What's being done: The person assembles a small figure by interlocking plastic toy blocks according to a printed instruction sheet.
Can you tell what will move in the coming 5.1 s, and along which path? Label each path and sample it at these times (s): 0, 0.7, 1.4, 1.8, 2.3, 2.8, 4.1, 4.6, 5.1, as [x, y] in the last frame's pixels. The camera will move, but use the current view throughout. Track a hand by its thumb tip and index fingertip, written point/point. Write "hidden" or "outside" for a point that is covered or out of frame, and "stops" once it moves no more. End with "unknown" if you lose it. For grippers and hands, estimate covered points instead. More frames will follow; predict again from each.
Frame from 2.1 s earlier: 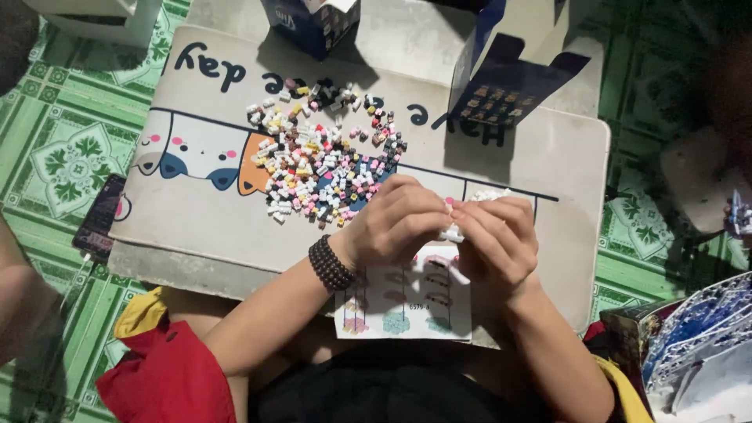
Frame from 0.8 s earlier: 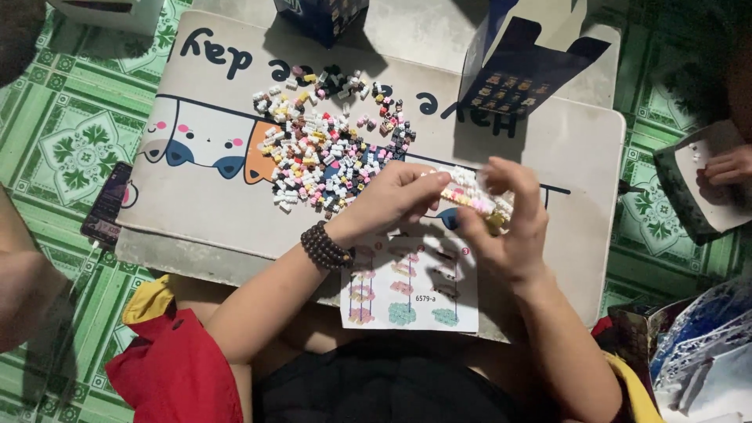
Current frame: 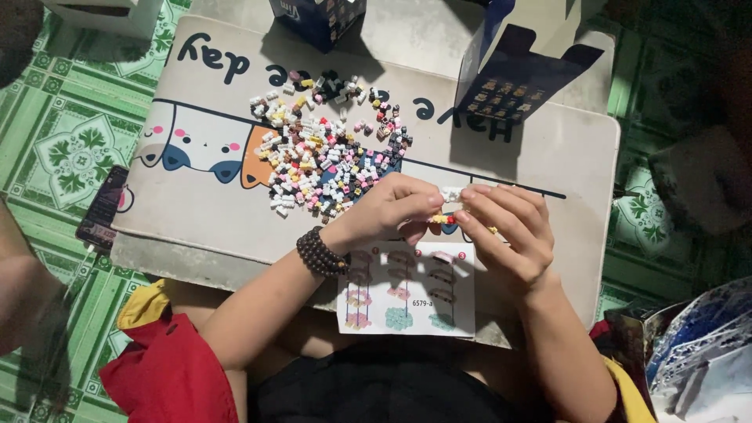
white, pink and yellow block assembly: [452, 209] [460, 210] [468, 209] [471, 208] [461, 201] [460, 197] [469, 220] [433, 196] [424, 207]
left hand: [434, 200]/[448, 217] [460, 221]/[466, 200] [462, 219]/[462, 204] [463, 221]/[466, 201] [451, 207]/[451, 189] [447, 206]/[442, 162] [467, 220]/[474, 204] [403, 184]/[440, 147] [357, 142]/[375, 132]
right hand: [458, 214]/[447, 219] [461, 212]/[463, 197] [469, 210]/[473, 190] [479, 205]/[478, 199] [477, 209]/[489, 192] [479, 212]/[484, 198] [444, 213]/[452, 192] [446, 193]/[433, 172] [440, 216]/[422, 184]

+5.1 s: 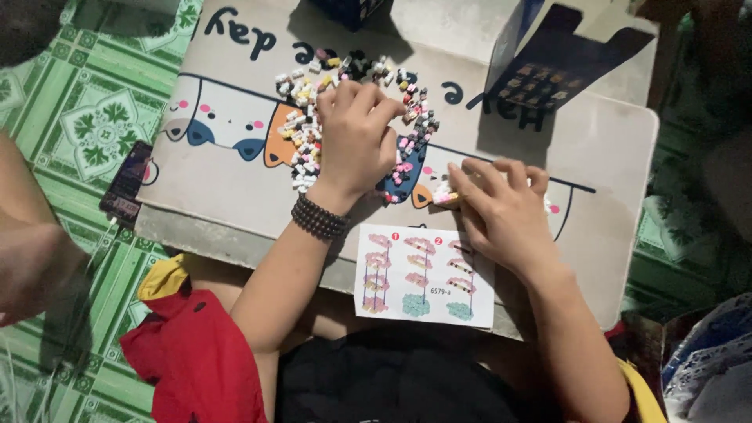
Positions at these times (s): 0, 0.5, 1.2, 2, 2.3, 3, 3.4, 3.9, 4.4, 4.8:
white, pink and yellow block assembly: [448, 194] [449, 171] [455, 157] stops
left hand: [383, 124]/[403, 114] [401, 141]/[414, 131] [324, 152]/[339, 147] [310, 338]/[273, 323] [307, 349]/[272, 327] [304, 351]/[274, 315] [311, 339]/[276, 326] [328, 147]/[331, 149] [407, 146]/[401, 144] [435, 199]/[435, 187]
right hand: [463, 204]/[447, 170] [464, 177]/[468, 147] [483, 174]/[482, 155] [483, 179]/[476, 169] [482, 181]/[474, 171] [475, 183]/[471, 180] [479, 183]/[472, 177] [478, 181]/[471, 174] [472, 180]/[468, 173] [456, 193]/[454, 189]

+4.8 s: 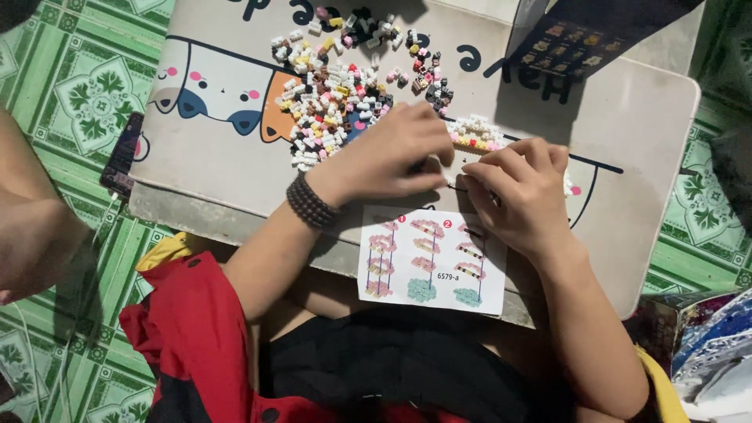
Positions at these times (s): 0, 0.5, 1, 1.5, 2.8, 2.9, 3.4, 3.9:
left hand: [445, 179]/[445, 166] [362, 125]/[373, 100] [364, 116]/[373, 80] [360, 113]/[368, 90] [371, 120]/[373, 114] [373, 127]/[369, 129] [440, 173]/[442, 161] [453, 178]/[444, 169]
right hand: [469, 173]/[466, 169] [449, 175]/[453, 177] [453, 174]/[458, 176] [454, 173]/[457, 175] [461, 175]/[465, 164] [465, 174]/[461, 171] stops

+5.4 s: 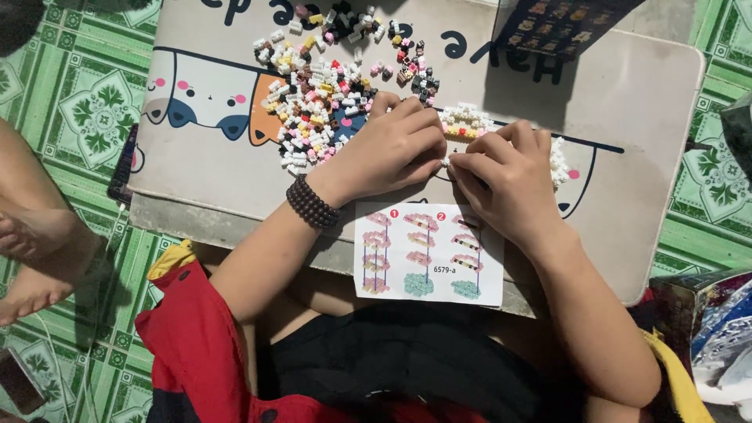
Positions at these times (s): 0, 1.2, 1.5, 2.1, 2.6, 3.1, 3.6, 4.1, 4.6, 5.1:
left hand: [443, 161]/[435, 151] [410, 140]/[418, 140] [370, 112]/[376, 113] [401, 130]/[389, 121] [359, 99]/[364, 97] [386, 106]/[377, 103] [379, 106]/[382, 115] [399, 107]/[393, 114] [381, 110]/[386, 117] [382, 116]/[384, 111]

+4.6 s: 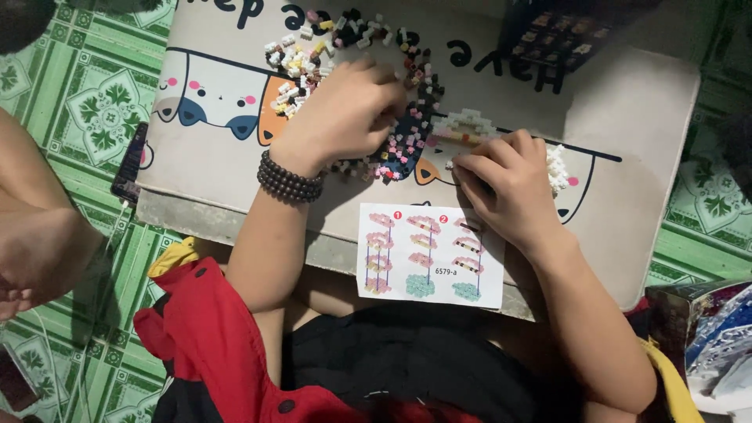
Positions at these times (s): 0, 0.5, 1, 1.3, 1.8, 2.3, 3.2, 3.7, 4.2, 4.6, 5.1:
left hand: [386, 114]/[391, 121] [387, 120]/[389, 115] [448, 160]/[451, 147] [448, 165]/[443, 151] [444, 162]/[444, 151] [445, 163]/[440, 150] [437, 170]/[441, 150] [437, 167]/[442, 156] [441, 164]/[441, 156] [445, 161]/[446, 154] [439, 162]/[440, 167]

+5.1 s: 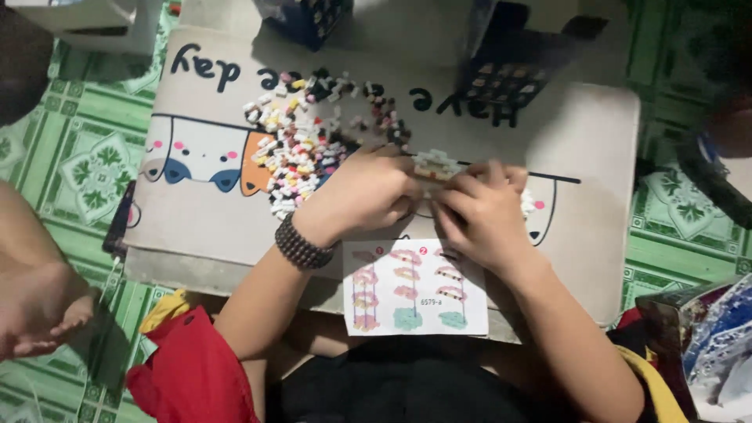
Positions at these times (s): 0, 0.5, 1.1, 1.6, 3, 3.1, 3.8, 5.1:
small white brick: [428, 195] [431, 193] [414, 199] [419, 198] [423, 198] [422, 196] [417, 203] [450, 183]
left hand: [410, 198]/[413, 202] [414, 192]/[412, 192] [394, 167]/[387, 171] [384, 188]/[368, 190] [299, 113]/[299, 105] [296, 112]/[298, 86] [359, 96]/[354, 100] [438, 193]/[444, 177]
right hand: [436, 206]/[437, 201] [446, 196]/[444, 194] [422, 198]/[419, 199] [428, 195]/[425, 194] [432, 199]/[428, 196] [432, 200]/[428, 195] [426, 201]/[425, 197] [442, 191]/[442, 180]

